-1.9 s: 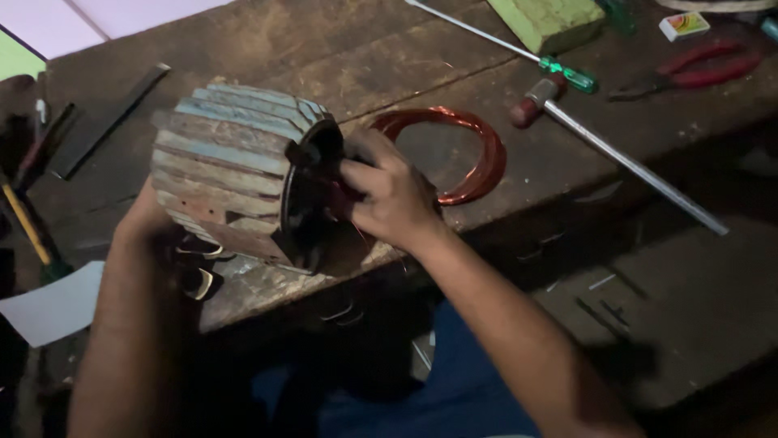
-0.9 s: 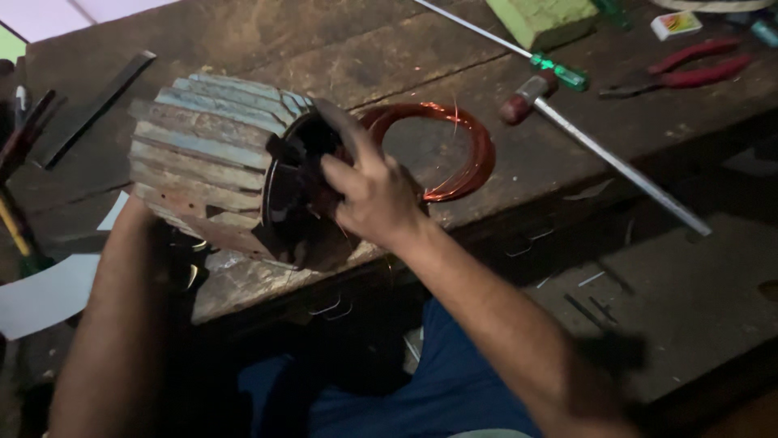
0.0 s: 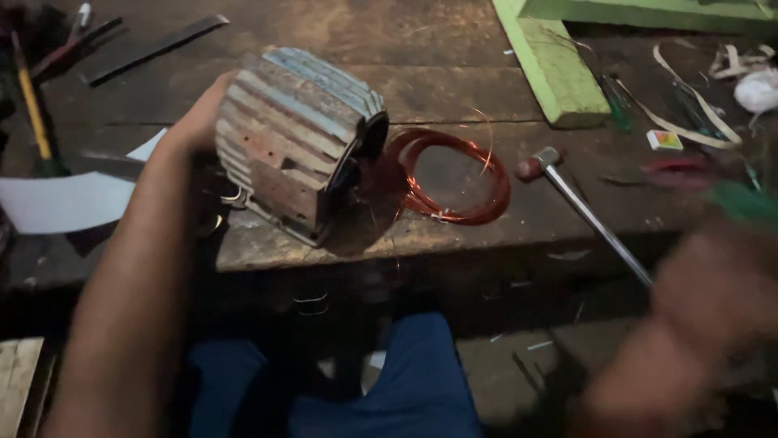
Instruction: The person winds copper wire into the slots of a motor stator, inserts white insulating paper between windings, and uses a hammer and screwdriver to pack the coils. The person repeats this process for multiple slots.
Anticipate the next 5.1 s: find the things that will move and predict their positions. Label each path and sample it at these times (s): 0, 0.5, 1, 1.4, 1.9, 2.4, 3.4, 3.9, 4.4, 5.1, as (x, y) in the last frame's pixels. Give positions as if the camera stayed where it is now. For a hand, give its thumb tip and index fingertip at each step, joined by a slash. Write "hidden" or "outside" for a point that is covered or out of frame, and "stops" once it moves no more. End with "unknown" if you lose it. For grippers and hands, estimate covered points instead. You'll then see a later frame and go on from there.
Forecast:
long green-handled screwdriver: (735, 207) (491, 274) (462, 219) (444, 263) (482, 292) (442, 256) (467, 292) (507, 284) (467, 215) (459, 212)
left hand: (270, 101)/(276, 82) (279, 104)/(296, 94) (274, 105)/(291, 94) (278, 110)/(292, 89) (262, 110)/(280, 101) (255, 103)/(273, 99) (258, 93)/(264, 68) (266, 131)/(273, 83) (264, 134)/(272, 100) (251, 103)/(264, 92)
right hand: (659, 218)/(692, 208) (622, 387)/(576, 363) (512, 313)/(496, 310) (455, 383)/(481, 354) (555, 353)/(526, 360) (444, 363)/(463, 352) (509, 377)/(513, 382) (603, 390)/(606, 402) (549, 302)/(534, 304) (545, 279)/(526, 296)

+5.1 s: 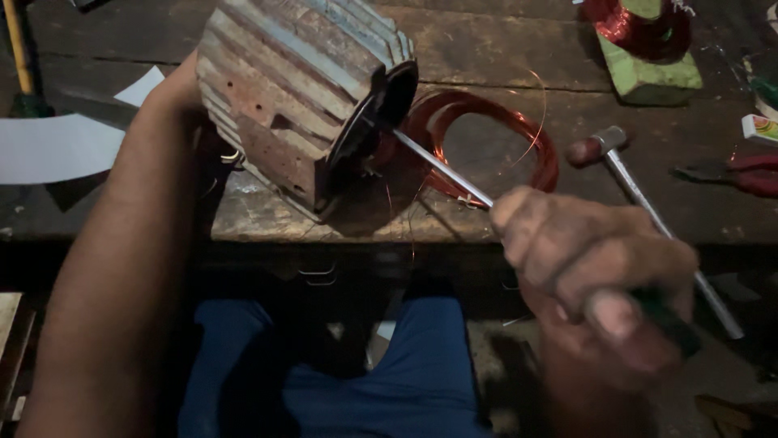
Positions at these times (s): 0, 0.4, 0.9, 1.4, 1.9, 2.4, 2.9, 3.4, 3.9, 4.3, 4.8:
long green-handled screwdriver: (504, 213) (536, 292) (526, 217) (531, 289) (498, 226) (430, 272) (522, 314) (522, 246) (488, 276) (598, 319) (497, 79)
left hand: (265, 43)/(280, 30) (286, 71)/(296, 33) (268, 43)/(270, 10) (288, 91)/(298, 49) (281, 57)/(296, 32) (286, 52)/(306, 29) (279, 64)/(288, 34) (259, 55)/(248, 7) (262, 58)/(261, 23) (283, 75)/outside (279, 56)/(290, 34)
right hand: (613, 314)/(575, 323) outside/(606, 435) (643, 329)/(605, 334) outside (589, 371)/(569, 348) (376, 410)/(425, 405) outside (649, 397)/(596, 369) outside/(540, 421) outside (443, 175)/(443, 151)

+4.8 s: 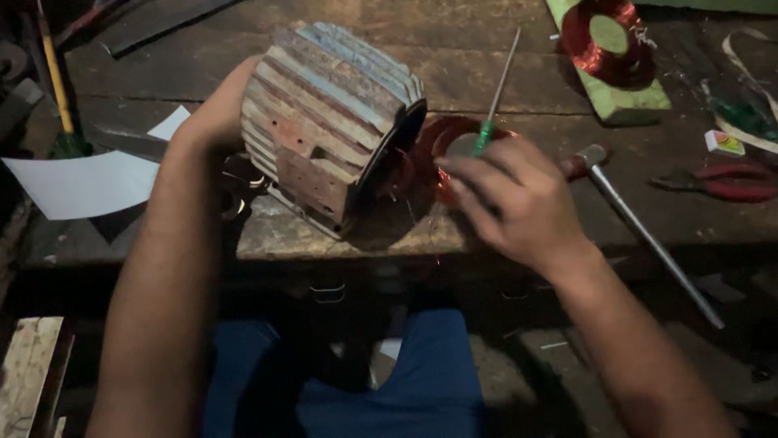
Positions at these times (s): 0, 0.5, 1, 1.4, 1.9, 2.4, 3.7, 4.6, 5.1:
finned metal motor stator: (331, 127) (333, 126) (335, 127) (332, 125) (327, 127) (320, 126) (322, 127) (336, 132) (311, 124)
left hand: (294, 92)/(303, 72) (298, 98)/(302, 66) (301, 91)/(309, 70) (297, 101)/(296, 70) (286, 85)/(292, 62) (284, 98)/(286, 58) (280, 86)/(281, 57) (287, 92)/(296, 71) (279, 83)/(283, 45)
right hand: (450, 194)/(450, 173) (422, 172)/(441, 172) (412, 171)/(421, 169) (417, 174)/(423, 160) (412, 174)/(420, 155) (391, 180)/(404, 161) (428, 205)/(412, 177) (439, 182)/(439, 183) (405, 188)/(396, 185)

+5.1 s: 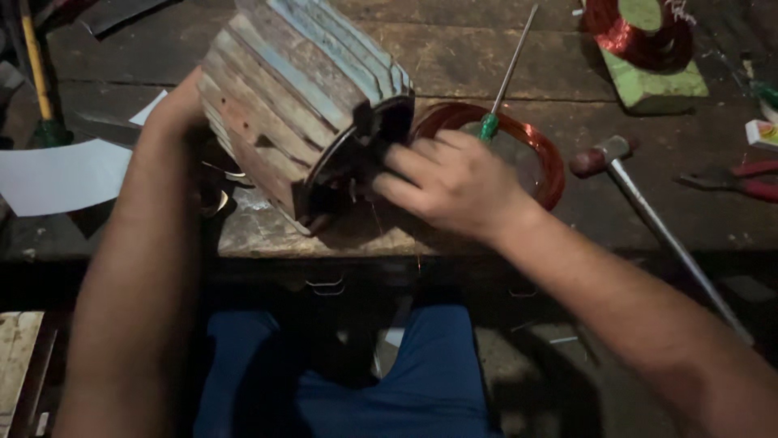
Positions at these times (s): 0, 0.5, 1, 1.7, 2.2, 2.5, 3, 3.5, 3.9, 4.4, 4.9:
finned metal motor stator: (304, 109) (312, 111) (315, 114) (332, 117) (336, 114) (296, 110) stops
brass-handled scissors: (131, 134) (131, 134) (131, 134) (131, 134) (131, 134) (131, 134) (187, 162) (290, 326) (275, 378) (272, 354) (266, 329)
white insulating paper sheet: (63, 175) (63, 175) (63, 175) (63, 175) (63, 175) (63, 175) (133, 152) (153, 215) (184, 249) (209, 258) (259, 246)
left hand: (273, 64)/(278, 22) (280, 75)/(279, 26) (281, 67)/(270, 11) (298, 100)/(309, 58) (304, 94)/(318, 64) (189, 60)/(174, 42) (22, 206)/(24, 167) (86, 265)/(94, 240) (116, 308)/(120, 283) (123, 299)/(142, 286) (106, 268)/(137, 249)
right hand: (402, 182)/(392, 178) (405, 188)/(388, 177) (394, 175)/(390, 171) (413, 199)/(399, 187) (420, 190)/(397, 175) (360, 241)/(363, 220) (230, 241)/(223, 210) (293, 386)/(293, 382) (287, 436)/(262, 398) (272, 424)/(285, 420) (246, 408)/(262, 402)

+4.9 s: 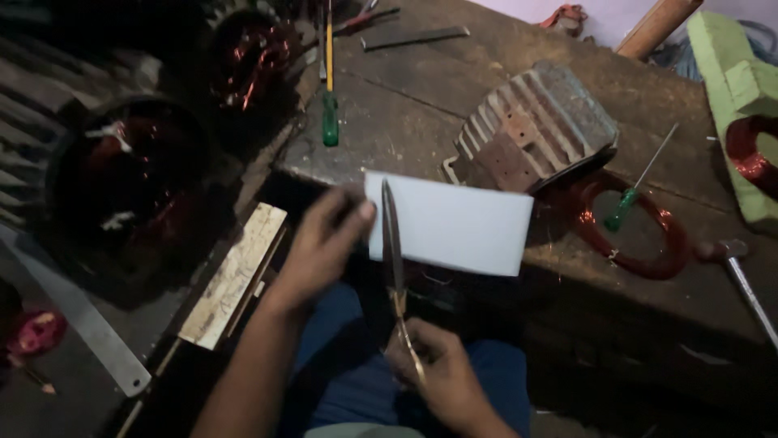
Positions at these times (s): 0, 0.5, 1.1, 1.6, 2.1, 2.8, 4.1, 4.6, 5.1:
finned metal motor stator: (532, 134) (532, 134) (532, 134) (532, 134) (499, 170) (487, 171) (483, 169) (484, 163) (483, 169)
brass-handled scissors: (399, 298) (377, 108) stops
white insulating paper sheet: (447, 227) (333, 118) stops
narrow white paper strip: hidden (375, 256) (523, 324) (526, 290) hidden hidden (560, 206) (548, 199) (552, 207)
left hand: (366, 202)/(371, 199) (357, 238)/(349, 216) (501, 319)/(514, 299) (497, 282)/(514, 264) (489, 123)/(498, 102) (476, 137)/(486, 126) (475, 147)/(497, 127) (485, 135)/(503, 118) (479, 142)/(497, 127)
right hand: (384, 348)/(390, 351) (413, 253)/(413, 224) (519, 334)/(526, 317) (533, 308)/(545, 294) (556, 230)/(571, 211) (553, 226)/(566, 202) (554, 228)/(584, 210) (545, 221)/(574, 197) (544, 236)/(574, 219)

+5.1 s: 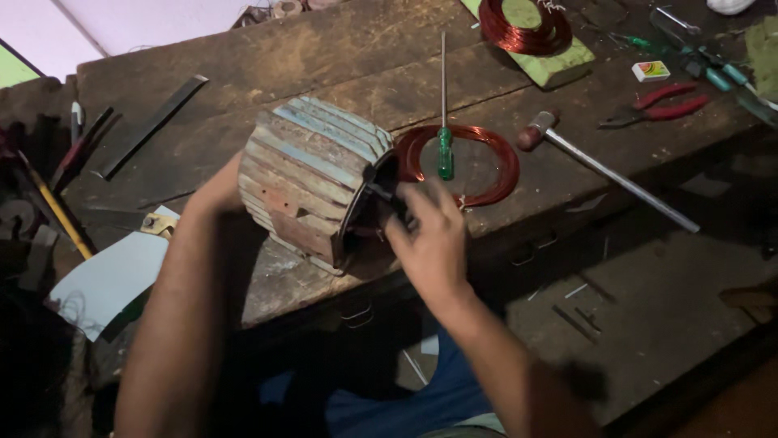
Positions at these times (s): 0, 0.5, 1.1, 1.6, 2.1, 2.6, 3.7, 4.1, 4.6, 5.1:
finned metal motor stator: (317, 183) (315, 178) (320, 178) (318, 182) (316, 179) (313, 172) (309, 170) (315, 167) (324, 169) (330, 171)
red-faced hammer with metal handle: (599, 167) (599, 167) (599, 167) (599, 167) (599, 167) (599, 167) (599, 167) (580, 160) (429, 259) (455, 240)
left hand: (291, 167)/(299, 138) (294, 176)/(299, 134) (286, 158)/(294, 138) (294, 169)/(298, 136) (236, 130)/(249, 120) (371, 247)/(357, 216) (330, 276)/(317, 252) (229, 131)/(233, 124) (285, 145)/(301, 124) (286, 159)/(295, 139)
right hand: (394, 223)/(406, 190) (386, 215)/(389, 179) (388, 208)/(388, 182) (390, 211)/(397, 184) (399, 185)/(401, 170) (389, 223)/(374, 197) (426, 215)/(421, 181) (590, 175)/(604, 151) (452, 287)/(437, 257) (447, 269)/(439, 249)

